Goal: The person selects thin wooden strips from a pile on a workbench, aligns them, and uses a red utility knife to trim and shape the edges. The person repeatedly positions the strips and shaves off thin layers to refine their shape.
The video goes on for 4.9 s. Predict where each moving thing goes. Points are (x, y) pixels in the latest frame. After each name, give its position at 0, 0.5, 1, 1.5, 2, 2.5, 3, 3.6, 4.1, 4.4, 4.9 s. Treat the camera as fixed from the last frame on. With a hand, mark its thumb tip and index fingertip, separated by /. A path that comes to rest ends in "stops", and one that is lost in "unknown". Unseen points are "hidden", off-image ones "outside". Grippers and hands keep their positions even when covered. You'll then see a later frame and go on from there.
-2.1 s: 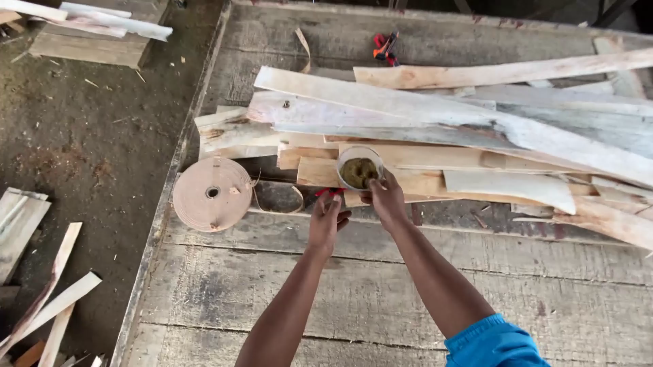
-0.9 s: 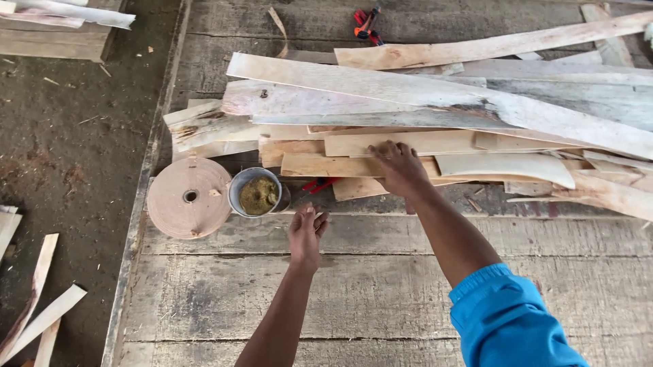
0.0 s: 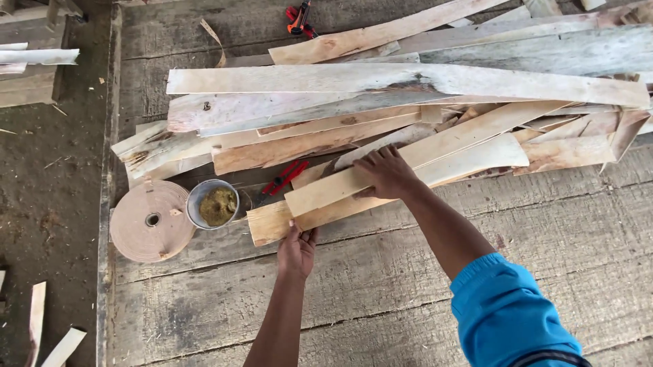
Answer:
long straight cream wood strip: (434, 149) (477, 229) (508, 315) (497, 321) (494, 316) (497, 306) (552, 334) outside outside stops
long whitish wood strip with dark notched edge: hidden hidden hidden hidden hidden hidden (503, 271) (503, 271) (503, 271) (507, 269) (492, 237)
long orange-stained wood strip: (372, 199) (362, 247) (370, 257) stops
short wide curved white veneer piece: (480, 158) (522, 196) (466, 199) stops
left hand: (294, 224)/(296, 216) (310, 280)/(301, 264) outside outside outside outside outside outside outside outside/(349, 353) (359, 333)/(350, 303)
right hand: (355, 200)/(354, 161) (350, 321)/(346, 269) outside (438, 354)/(442, 336) (424, 332)/(426, 321) (424, 311)/(421, 320) (448, 352)/(455, 348) outside (468, 323)/(464, 317) (485, 299)/(485, 300) (480, 255)/(481, 249)

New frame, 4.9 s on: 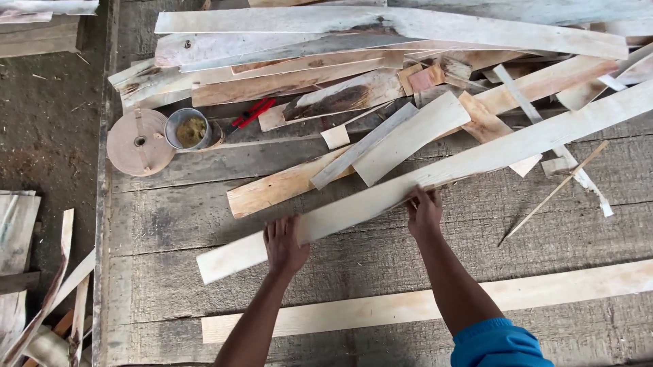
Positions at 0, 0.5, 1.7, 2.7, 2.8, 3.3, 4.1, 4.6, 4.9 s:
long straight cream wood strip: (428, 305) (428, 305) (428, 305) (412, 334) (412, 339) (415, 360) (410, 357) outside outside
long whitish wood strip with dark notched edge: (434, 174) (434, 143) (555, 354) stops
short wide curved white veneer piece: (410, 137) (426, 120) (425, 60) stops
left hand: (305, 245)/(298, 219) (298, 210)/(289, 185) (333, 312)/(324, 280) (313, 337)/(310, 315) (309, 335)/(304, 324) outside/(297, 334) (299, 357)/(297, 327) outside/(276, 350) outside/(263, 360)
right hand: (415, 187)/(421, 184) (429, 140)/(437, 140) (422, 286)/(423, 249) (434, 315)/(433, 302) (432, 318)/(434, 313) (420, 364)/(415, 333) (419, 353)/(410, 326) (395, 363)/(389, 336) outside/(373, 350)

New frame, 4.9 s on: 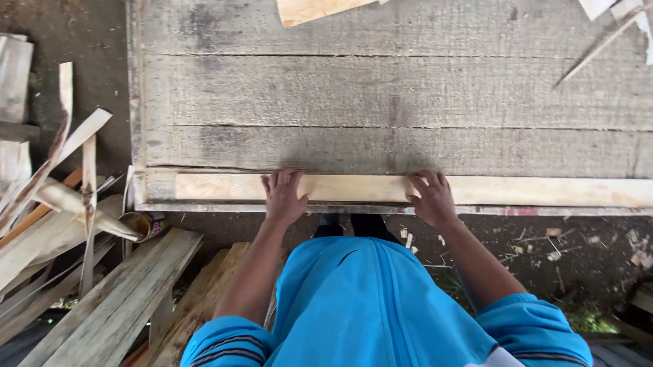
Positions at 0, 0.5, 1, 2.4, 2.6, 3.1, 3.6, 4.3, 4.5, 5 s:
long straight cream wood strip: (403, 190) (379, 191) (370, 190) (401, 192) (398, 189) (397, 192) (406, 195) stops
long orange-stained wood strip: (316, 8) (316, 8) (316, 8) (316, 8) (316, 8) (316, 8) (316, 8) outside outside (463, 11)
left hand: (306, 197)/(301, 175) (289, 200)/(284, 179) (278, 200)/(271, 179) (399, 199)/(393, 176) (395, 198)/(389, 177) (394, 180)/(389, 179) (384, 111)/(377, 100) (364, 12)/outside (360, 1)/outside (356, 2)/(339, 23)
right hand: (409, 198)/(408, 176) (393, 200)/(388, 179) (380, 199)/(372, 178) (492, 190)/(506, 171) (496, 192)/(506, 174) (497, 176)/(503, 177) (469, 108)/(470, 108) outside outside outside

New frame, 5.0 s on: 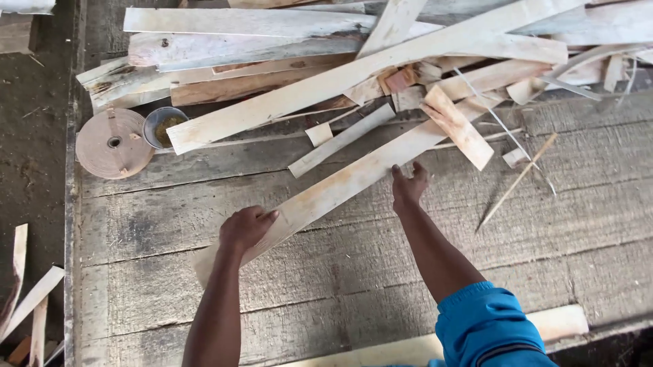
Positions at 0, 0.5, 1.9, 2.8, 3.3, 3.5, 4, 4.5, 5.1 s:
long orange-stained wood strip: (388, 158) (402, 206) (410, 168) (407, 159) (607, 212) outside outside outside outside
left hand: (278, 214)/(268, 225) (305, 296)/(319, 341) (338, 248)/(345, 244) (398, 252)/(395, 242) (517, 265)/(516, 249) (570, 286)/(566, 270) (602, 292)/(600, 279) (598, 287)/(566, 275) (645, 311)/(604, 269)
right hand: (397, 165)/(414, 163) (399, 195)/(410, 189) (400, 222)/(399, 208) (432, 281)/(433, 266) (531, 324)/(535, 317) (555, 339)/(556, 333) (596, 347)/(596, 344) (619, 319)/(613, 316) (627, 275)/(614, 273)

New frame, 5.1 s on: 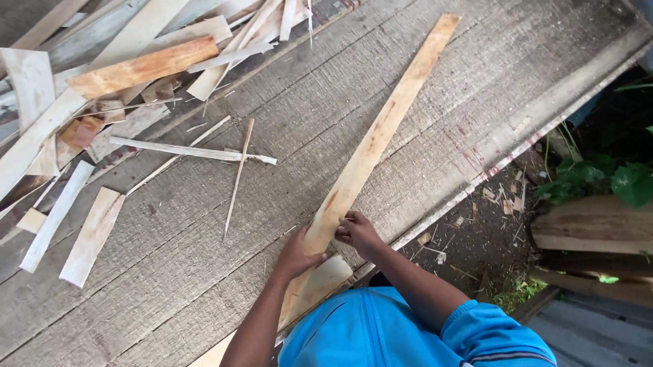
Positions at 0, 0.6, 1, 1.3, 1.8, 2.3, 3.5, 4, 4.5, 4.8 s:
long orange-stained wood strip: (367, 155) (443, 138) (499, 129) (514, 131) (518, 132) (529, 121) (529, 123) (496, 138) stops
left hand: (330, 255)/(313, 224) (387, 212)/(374, 179) (432, 196)/(424, 163) (423, 213)/(403, 189) (377, 246)/(362, 236) (388, 230)/(376, 223) (377, 244)/(366, 230) (361, 285)/(343, 269) (356, 284)/(341, 269) (346, 282)/(339, 269)
right hand: (340, 217)/(340, 216) (409, 187)/(410, 185) (455, 177)/(456, 177) (457, 187)/(458, 183) (445, 198)/(432, 178) (460, 181)/(450, 163) (449, 194)/(437, 178) (439, 210)/(425, 196) (413, 209)/(406, 201) (394, 201)/(393, 196)

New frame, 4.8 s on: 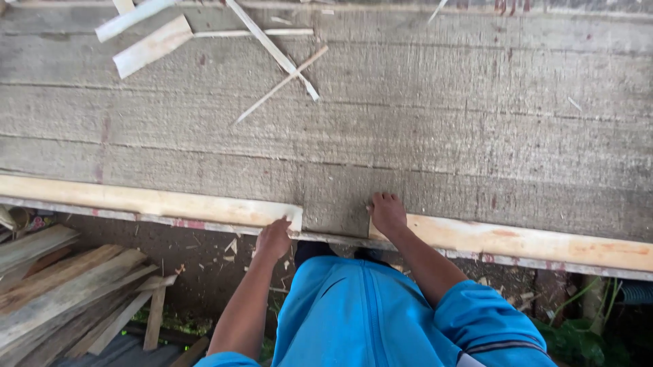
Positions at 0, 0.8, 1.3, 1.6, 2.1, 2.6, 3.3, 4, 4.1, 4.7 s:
pair of thin wood slivers: (293, 71) (293, 71) (293, 71) (281, 70) (285, 88) (266, 81) (268, 69) outside outside hidden
left hand: (284, 233)/(290, 221) (244, 164)/(251, 158) (230, 118)/(229, 106) (227, 110)/(226, 100) (223, 104)/(225, 96) (186, 99)/(199, 99) (194, 100)/(204, 99) (198, 98)/(206, 98) (203, 101)/(208, 100) (220, 206)/(218, 190)
right hand: (372, 207)/(376, 204) (323, 168)/(329, 156) (279, 102)/(280, 66) (268, 88)/(269, 47) (286, 88)/(282, 77) (266, 82)/(260, 63) (261, 82)/(266, 77) (244, 21)/outside (252, 57)/(261, 38) (338, 204)/(337, 186)

